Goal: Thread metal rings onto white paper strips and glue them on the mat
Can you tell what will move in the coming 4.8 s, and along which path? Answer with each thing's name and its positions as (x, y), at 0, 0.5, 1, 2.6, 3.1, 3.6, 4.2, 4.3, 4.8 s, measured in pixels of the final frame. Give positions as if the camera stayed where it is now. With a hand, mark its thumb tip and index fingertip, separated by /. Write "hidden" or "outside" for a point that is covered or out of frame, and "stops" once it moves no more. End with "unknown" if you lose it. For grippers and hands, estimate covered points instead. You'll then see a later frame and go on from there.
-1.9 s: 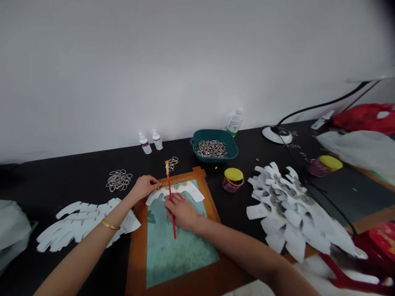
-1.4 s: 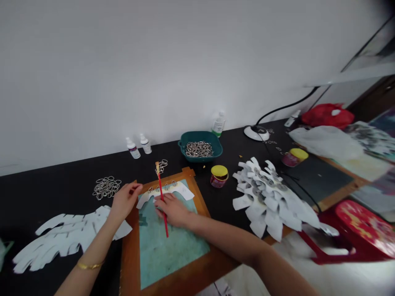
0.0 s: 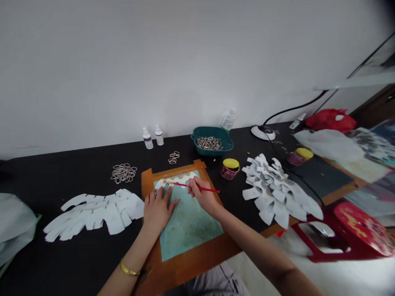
red-handled glue brush: (191, 187) (202, 186) (204, 190) (245, 214) (264, 226) (260, 216) (337, 213) (341, 206) (267, 163)
white scalloped paper strip: hidden hidden hidden (99, 217) (179, 192) (178, 194) stops
left hand: (176, 200)/(171, 186) (176, 200)/(171, 186) (176, 200)/(170, 186) (81, 215)/(83, 215) (194, 188)/(191, 191) (192, 188)/(190, 190) (238, 172)/(228, 154) (237, 171)/(227, 154) (238, 171)/(225, 155)
right hand: (189, 179)/(190, 192) (201, 178)/(202, 192) (202, 183)/(204, 195) (245, 222)/(240, 219) (265, 235)/(259, 230) (261, 222)/(255, 218) (332, 207)/(317, 204) (339, 200)/(319, 199) (261, 158)/(257, 165)

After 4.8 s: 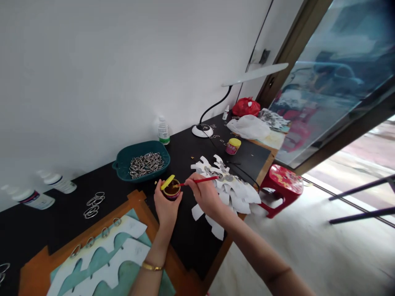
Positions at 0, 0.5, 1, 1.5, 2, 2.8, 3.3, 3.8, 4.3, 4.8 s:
red-handled glue brush: (196, 182) (193, 180) (206, 186) (215, 191) (220, 178) (267, 120) hidden hidden outside outside
left hand: (180, 191)/(161, 179) (180, 192)/(161, 179) (180, 191)/(162, 180) (179, 193)/(163, 180) (179, 192)/(163, 180) (179, 192)/(163, 180) (179, 192)/(162, 180) (139, 263)/(143, 242) outside outside
right hand: (188, 179)/(188, 188) (189, 176)/(186, 186) (210, 179)/(204, 190) (225, 182)/(217, 192) (238, 173)/(227, 179) (306, 107)/(270, 121) unknown

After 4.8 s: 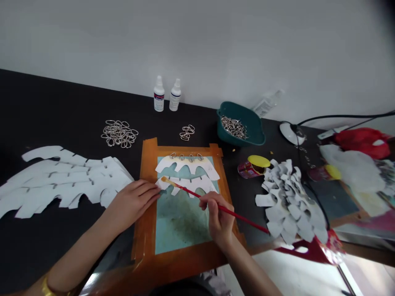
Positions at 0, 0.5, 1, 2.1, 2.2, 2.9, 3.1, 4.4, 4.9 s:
red-handled glue brush: (211, 203) (212, 197) (208, 195) (223, 208) (228, 210) (208, 224) (219, 216) (218, 222) (226, 222)
right hand: (209, 200)/(198, 202) (212, 192)/(202, 198) (209, 191)/(200, 197) (213, 201)/(205, 206) (215, 202)/(207, 207) (199, 217)/(192, 219) (207, 210)/(199, 214) (212, 222)/(204, 218) (218, 219)/(210, 216)

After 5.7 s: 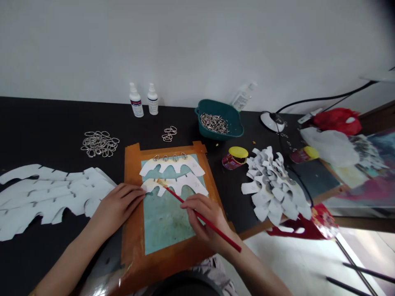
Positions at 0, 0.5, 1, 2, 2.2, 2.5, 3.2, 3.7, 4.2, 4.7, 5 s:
red-handled glue brush: (196, 212) (199, 224) (199, 221) (205, 215) (215, 218) (218, 215) (209, 216) (240, 212) (221, 172) (232, 173) (236, 172)
left hand: (143, 199)/(147, 193) (143, 199)/(147, 193) (144, 199)/(147, 193) (162, 212)/(167, 198) (162, 211)/(168, 197) (162, 211)/(168, 197) (162, 210)/(167, 198) (160, 209)/(168, 199) (151, 211)/(161, 206) (156, 214)/(162, 212) (157, 213)/(161, 210)
right hand: (193, 212)/(183, 211) (196, 221)/(184, 220) (196, 219)/(186, 218) (201, 214)/(192, 214) (206, 214)/(198, 214) (210, 214)/(202, 214) (208, 216)/(199, 217) (231, 207)/(223, 207) (219, 179)/(213, 174) (231, 176)/(223, 172) (235, 176)/(228, 171)

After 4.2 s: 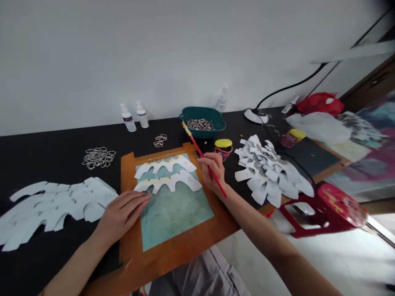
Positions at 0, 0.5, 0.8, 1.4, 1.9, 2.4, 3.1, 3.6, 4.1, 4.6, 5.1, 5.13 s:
red-handled glue brush: (204, 159) (212, 157) (215, 155) (214, 156) (276, 144) (297, 147) (271, 138) (271, 150) (297, 129) (330, 114) (221, 182) (219, 183)
left hand: (145, 205)/(154, 199) (149, 207)/(155, 204) (151, 207)/(154, 204) (141, 201)/(150, 196) (225, 162)/(222, 136) (229, 153)/(217, 134) (229, 153)/(217, 134) (228, 154)/(218, 135) (228, 152)/(218, 135) (219, 178)/(221, 168) (173, 201)/(175, 192) (174, 200)/(176, 192)
right hand: (204, 166)/(197, 162) (213, 160)/(205, 157) (216, 159)/(208, 156) (214, 158)/(207, 156) (278, 152)/(273, 146) (294, 144)/(284, 147) (278, 132)/(269, 142) (283, 140)/(274, 150) (318, 124)/(303, 131) (347, 118)/(350, 112) (223, 179)/(214, 183) (219, 180)/(211, 184)

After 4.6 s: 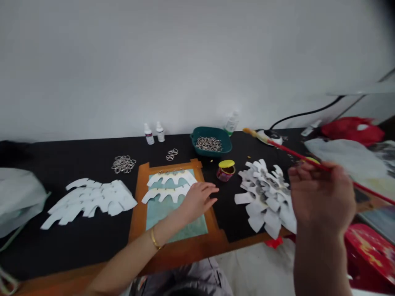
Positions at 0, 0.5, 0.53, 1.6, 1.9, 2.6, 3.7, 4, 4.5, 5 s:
red-handled glue brush: (312, 162) (214, 203) (212, 203) (205, 214) (202, 217) (200, 217) (203, 212) stops
left hand: (215, 198)/(219, 189) (175, 210)/(178, 203) (175, 210)/(179, 203) (177, 211)/(180, 203) (177, 212)/(180, 204) (177, 211)/(180, 202) (178, 214)/(179, 205) (178, 214)/(179, 205) (132, 198)/(135, 187) (34, 214)/(26, 204)
right hand: (329, 167)/(324, 166) (216, 200)/(208, 202) (213, 201)/(206, 203) (201, 212)/(194, 209) (199, 215)/(192, 213) (198, 214)/(191, 211) (202, 216)/(196, 213) (202, 217)/(196, 214) (204, 217)/(199, 212) (205, 218)/(200, 214)

